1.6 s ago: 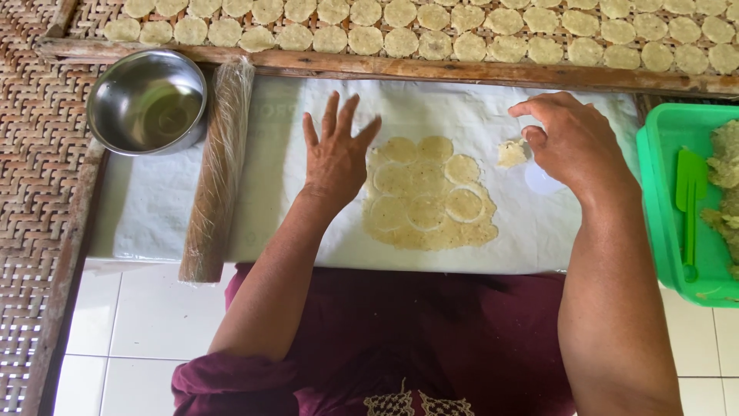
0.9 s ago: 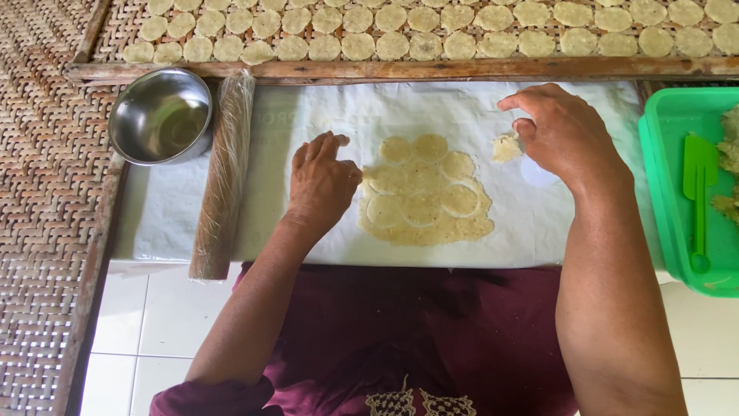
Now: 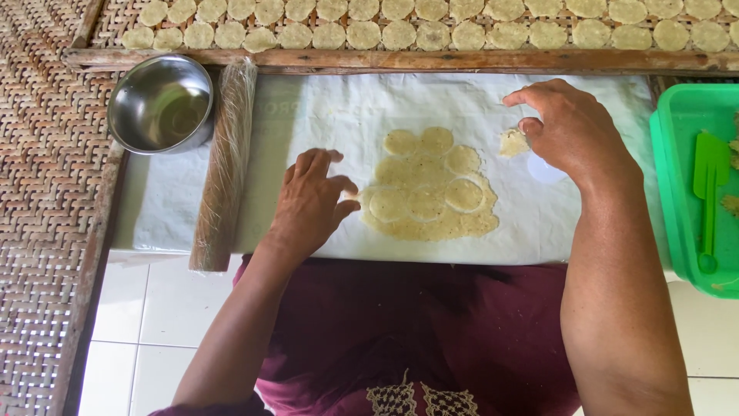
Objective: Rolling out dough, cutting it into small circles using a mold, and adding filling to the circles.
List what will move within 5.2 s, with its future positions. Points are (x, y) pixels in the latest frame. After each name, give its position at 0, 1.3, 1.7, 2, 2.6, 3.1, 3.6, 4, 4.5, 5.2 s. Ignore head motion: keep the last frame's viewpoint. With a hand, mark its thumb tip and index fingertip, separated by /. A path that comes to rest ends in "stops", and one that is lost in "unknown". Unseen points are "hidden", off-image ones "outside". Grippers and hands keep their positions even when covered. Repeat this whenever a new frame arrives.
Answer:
strip of excess dough: (434, 228) (446, 227) (454, 230) (454, 232) (402, 231) (412, 226) (421, 222) (437, 222) (459, 222) (486, 212)
left hand: (355, 209)/(352, 194) (397, 258)/(386, 244) (396, 238)/(410, 229) (392, 239)/(404, 226) (273, 141)/(274, 100) (287, 141)/(292, 110) (296, 146)/(301, 112) (299, 144)/(305, 113) (306, 147)/(313, 118) (313, 149)/(322, 121)
right hand: (525, 126)/(511, 104) (522, 130)/(508, 106) (524, 132)/(508, 109) (523, 135)/(508, 112) (413, 201)/(361, 192) (391, 215)/(369, 220) (412, 230)/(410, 222) (409, 232)/(386, 226) (465, 233)/(438, 230) (495, 216)/(467, 198)

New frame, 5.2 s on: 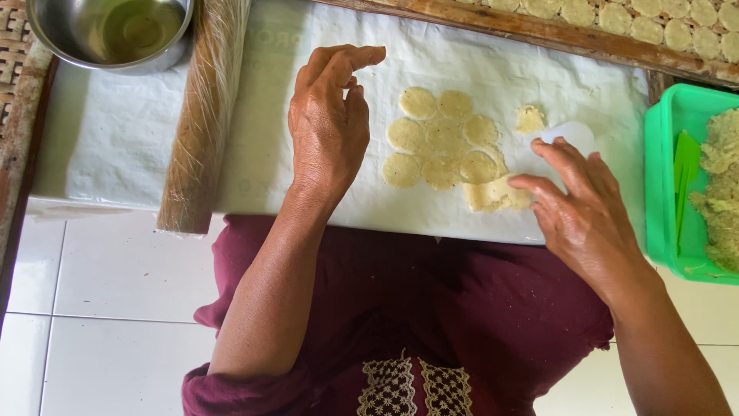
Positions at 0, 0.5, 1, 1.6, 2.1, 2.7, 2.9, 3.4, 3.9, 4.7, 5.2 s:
strip of excess dough: (497, 195) (481, 190) (473, 200) (511, 191) (523, 180) (529, 130) (545, 124) hidden hidden hidden (514, 111)
small dough scrap: hidden hidden hidden hidden hidden hidden hidden hidden hidden (443, 115) (512, 76)
left hand: (351, 94)/(380, 57) (353, 92)/(383, 59) (354, 95)/(383, 61) (355, 98)/(383, 65) (356, 100)/(385, 68) (334, 87)/(360, 56) (315, 77)/(340, 47) (311, 95)/(350, 46) (323, 100)/(358, 47) (331, 109)/(364, 52) (331, 109)/(366, 54)
right hand: (532, 206)/(513, 185) (513, 215)/(487, 206) (481, 205)/(477, 193) (542, 201)/(546, 193) (532, 194)/(531, 172) (553, 131)/(553, 124) (599, 120)/(589, 118) (528, 130)/(487, 117) (504, 132)/(463, 124) (492, 126)/(452, 114) (551, 84)/(527, 72)

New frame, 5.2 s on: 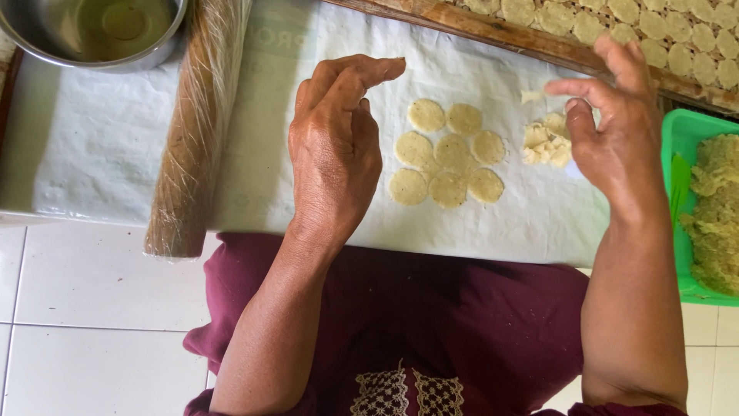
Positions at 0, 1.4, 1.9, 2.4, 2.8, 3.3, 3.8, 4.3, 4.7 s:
small dough scrap: hidden hidden hidden (441, 161) (427, 172) (439, 165) (439, 167) (527, 129) hidden
right hand: (569, 108)/(548, 94) (558, 152)/(529, 134) (473, 181)/(432, 182) (484, 172)/(454, 163) (472, 179)/(437, 168) (464, 177)/(445, 165) (443, 175)/(444, 160) (539, 144)/(535, 126) (597, 146)/(571, 130)

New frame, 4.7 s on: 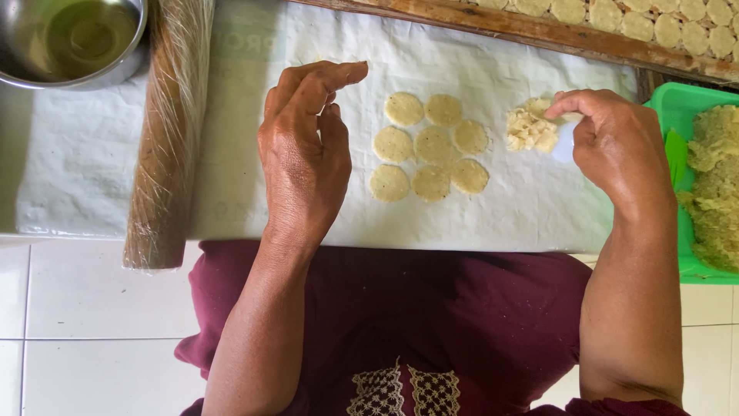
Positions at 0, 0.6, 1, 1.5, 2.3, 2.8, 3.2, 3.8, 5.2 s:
left hand: (321, 115)/(359, 73) (319, 122)/(360, 74) (319, 123)/(360, 75) (321, 124)/(363, 72) (326, 124)/(366, 76) (325, 126)/(364, 77) (328, 124)/(366, 80) (331, 124)/(370, 82) (331, 127)/(372, 82)
right hand: (582, 127)/(554, 112) (579, 122)/(555, 111) (575, 130)/(541, 108) (458, 172)/(417, 166) (452, 173)/(421, 168) (503, 147)/(502, 144) (541, 141)/(515, 131) (492, 171)/(460, 170) (473, 175)/(468, 163)

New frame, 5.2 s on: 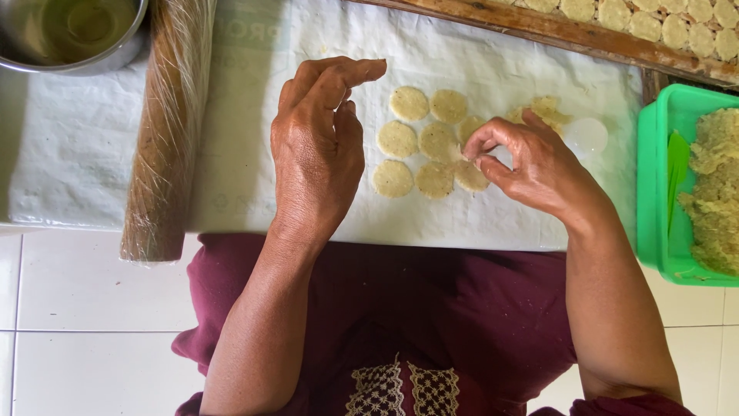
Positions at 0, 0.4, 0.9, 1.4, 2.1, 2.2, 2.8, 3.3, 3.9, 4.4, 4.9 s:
small dough scrap: (458, 155) (458, 151) (460, 163) (463, 179) (465, 160) (468, 153) (452, 167) (448, 175) (456, 162) (450, 166) (457, 160)
right hand: (478, 168)/(473, 156) (468, 163)/(460, 141) (470, 172)/(469, 161) (477, 183)/(467, 175) (509, 160)/(471, 155) (508, 157)/(474, 151) (487, 169)/(457, 165) (464, 182)/(452, 172) (473, 171)/(465, 158) (453, 177)/(454, 157) (472, 173)/(467, 152)

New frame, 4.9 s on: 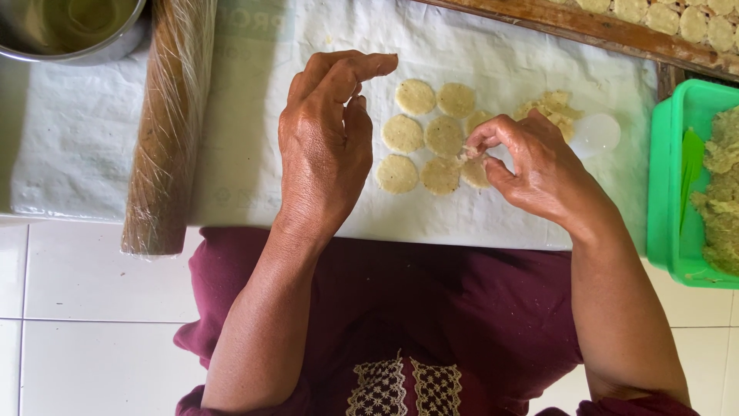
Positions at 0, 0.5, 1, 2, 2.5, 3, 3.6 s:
small dough scrap: (466, 154) (462, 159) (540, 119) hidden hidden hidden hidden
right hand: (482, 168)/(477, 146) (471, 172)/(467, 150) (541, 125)/(546, 122) (538, 137)/(510, 132) (545, 133)/(555, 131) (560, 98)/(561, 98) (446, 105)/(460, 95)

